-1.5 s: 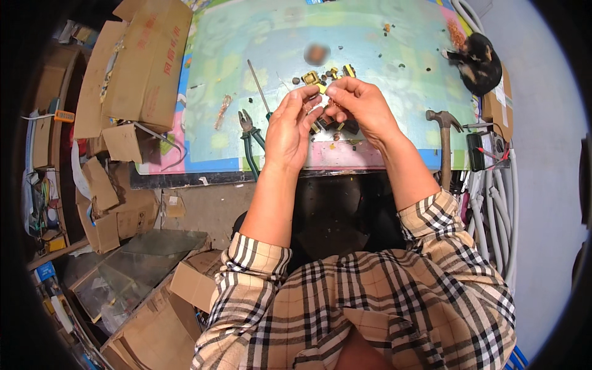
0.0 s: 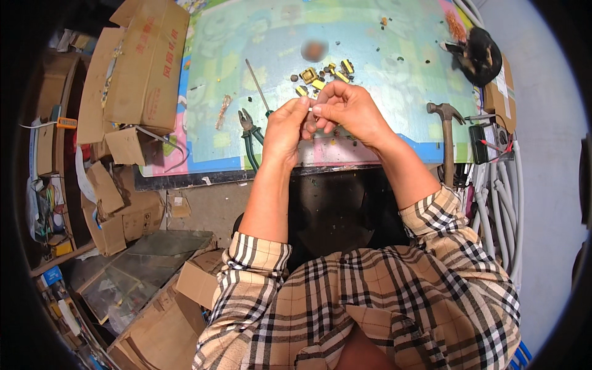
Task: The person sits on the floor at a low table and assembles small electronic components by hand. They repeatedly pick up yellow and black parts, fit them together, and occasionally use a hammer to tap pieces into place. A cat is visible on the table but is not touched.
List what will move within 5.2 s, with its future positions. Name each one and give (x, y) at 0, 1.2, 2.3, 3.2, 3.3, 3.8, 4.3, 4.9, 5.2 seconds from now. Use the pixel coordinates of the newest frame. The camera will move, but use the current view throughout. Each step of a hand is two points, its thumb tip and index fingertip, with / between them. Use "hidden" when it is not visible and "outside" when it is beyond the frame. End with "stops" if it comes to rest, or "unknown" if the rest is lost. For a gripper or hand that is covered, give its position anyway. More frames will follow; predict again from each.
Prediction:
small bundle of copper wire: (309, 120) (302, 123) (287, 117) (291, 127) (293, 126) (305, 123) (324, 114) hidden hidden
left hand: (305, 97)/(316, 108) (294, 96)/(307, 97) (281, 92)/(290, 96) (284, 88)/(296, 96) (292, 87)/(305, 98) (301, 111)/(317, 118) (316, 119)/(311, 115) (323, 120)/(325, 129) (311, 132)/(312, 128)
right hand: (316, 107)/(318, 106) (308, 116)/(305, 107) (313, 107)/(312, 114) (310, 104)/(314, 103) (313, 95)/(317, 94) (315, 103)/(309, 107) (322, 100)/(328, 106) (317, 109)/(325, 118) (317, 109)/(324, 121)

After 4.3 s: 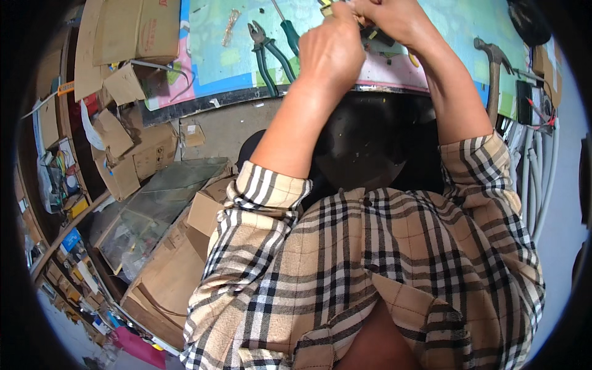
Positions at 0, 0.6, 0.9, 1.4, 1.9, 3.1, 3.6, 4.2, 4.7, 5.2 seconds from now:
small bundle of copper wire: (357, 18) hidden hidden hidden (236, 34) stops
tiny copper-wound inductor: hidden hidden hidden hidden hidden outside outside (328, 3) (340, 12) outside
left hand: (346, 25)/(340, 21) (354, 27)/(358, 39) (340, 43)/(341, 40) (235, 26)/(228, 23) (363, 49)/(356, 48) outside outside outside/(322, 4) (363, 7)/outside outside
right hand: (354, 7)/(362, 16) (347, 14)/(357, 26) (347, 19)/(355, 33) outside outside outside outside outside outside (330, 4)/(334, 1)

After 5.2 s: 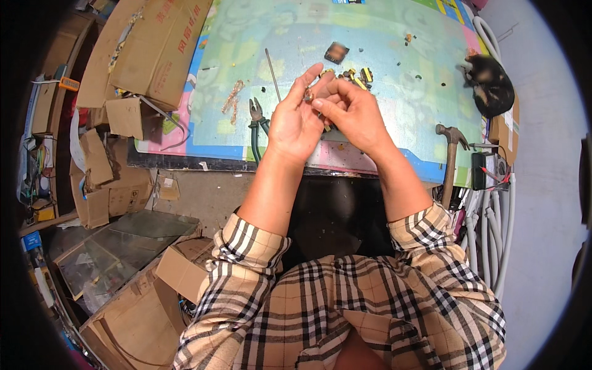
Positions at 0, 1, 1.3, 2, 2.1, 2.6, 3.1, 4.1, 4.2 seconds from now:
left hand: (296, 78)/(318, 69) (305, 86)/(307, 88) (312, 90)/(313, 91) (298, 93)/(299, 100) (306, 97)/(307, 103) (307, 96)/(314, 102) (310, 97)/(316, 104) (308, 95)/(310, 103) (307, 95)/(309, 103)
right hand: (318, 103)/(321, 100) (328, 90)/(325, 93) (324, 96)/(323, 98) (336, 96)/(334, 94) (337, 98)/(334, 94) (338, 92)/(337, 85) (330, 99)/(330, 92) (352, 89)/(351, 84) (354, 89)/(352, 83)

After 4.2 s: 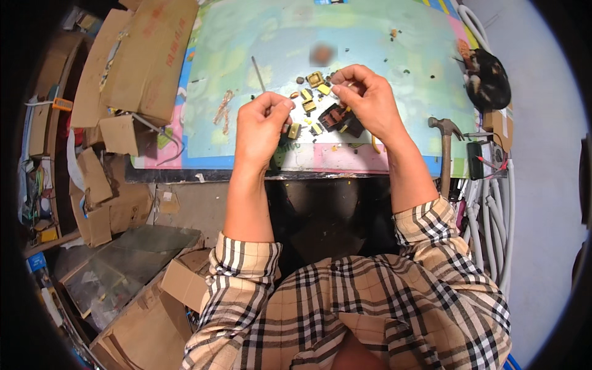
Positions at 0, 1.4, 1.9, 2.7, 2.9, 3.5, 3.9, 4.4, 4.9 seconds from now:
tiny copper-wound inductor: (294, 95) (297, 88) (316, 96) (318, 95) (316, 95) (323, 108) (309, 109) (300, 107) (315, 103)
left hand: (291, 101)/(294, 108) (297, 98)/(303, 102) (312, 103)/(316, 107) (308, 104)/(308, 106) (309, 104)/(307, 105) (317, 113)/(319, 120) (303, 109)/(306, 118) (298, 106)/(301, 115) (308, 106)/(304, 112)
right hand: (338, 90)/(335, 84) (356, 104)/(352, 120) (322, 95)/(321, 99) (316, 106)/(318, 105) (315, 108)/(317, 112) (332, 94)/(331, 96) (334, 121)/(335, 122) (349, 94)/(351, 93) (324, 100)/(328, 111)

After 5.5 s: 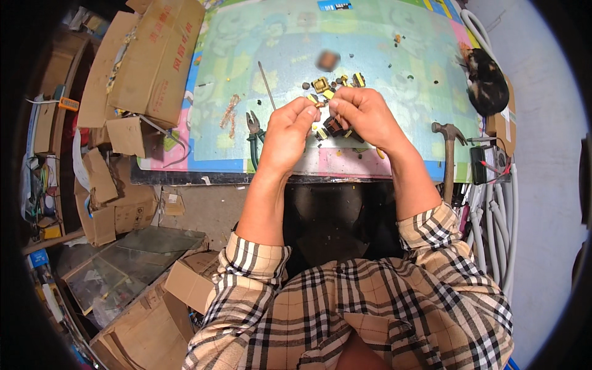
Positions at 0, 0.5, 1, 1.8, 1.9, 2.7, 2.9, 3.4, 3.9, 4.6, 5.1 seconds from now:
tiny copper-wound inductor: (320, 105) (318, 107) (317, 110) (320, 113) (313, 111) (320, 108) (317, 111) (305, 107) (314, 112) stops
left hand: (315, 107)/(319, 119) (309, 107)/(312, 117) (307, 108)/(311, 117) (311, 116)/(315, 125) (307, 112)/(310, 121) (311, 113)/(317, 125) (310, 112)/(316, 123) (301, 106)/(306, 117) (308, 105)/(313, 118) (303, 107)/(311, 120) (302, 105)/(308, 118)
right hand: (331, 102)/(335, 114) (328, 112)/(334, 124) (334, 103)/(339, 110) (341, 92)/(344, 102) (338, 102)/(342, 112) (331, 106)/(327, 116) (333, 103)/(330, 109) (334, 121)/(333, 126) (327, 112)/(322, 122) (332, 126)/(332, 133) (346, 116)/(342, 116)

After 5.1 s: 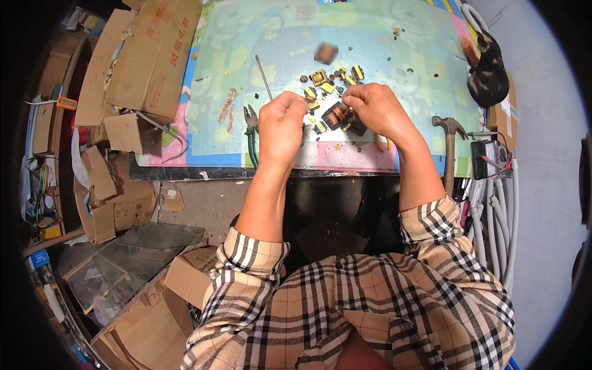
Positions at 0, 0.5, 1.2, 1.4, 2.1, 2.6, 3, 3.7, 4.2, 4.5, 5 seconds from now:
tiny copper-wound inductor: (309, 102) (318, 100) (319, 100) (311, 97) (327, 117) (326, 106) (326, 97) (325, 99) (326, 104) (328, 109) (334, 114)
left hand: (301, 97)/(306, 111) (310, 100)/(314, 112) (310, 95)/(318, 110) (306, 95)/(314, 109) (296, 90)/(310, 104) (298, 92)/(323, 107) (303, 90)/(322, 104) (318, 106)/(321, 102) (321, 109)/(322, 108) (323, 112)/(325, 112) (328, 116)/(328, 112)
right hand: (345, 108)/(341, 109) (329, 93)/(330, 106) (335, 89)/(337, 99) (331, 120)/(336, 127) (335, 115)/(337, 117) (330, 101)/(325, 94) (331, 90)/(330, 98) (328, 93)/(328, 101) (324, 93)/(337, 99) (326, 93)/(336, 110) (332, 100)/(341, 110)

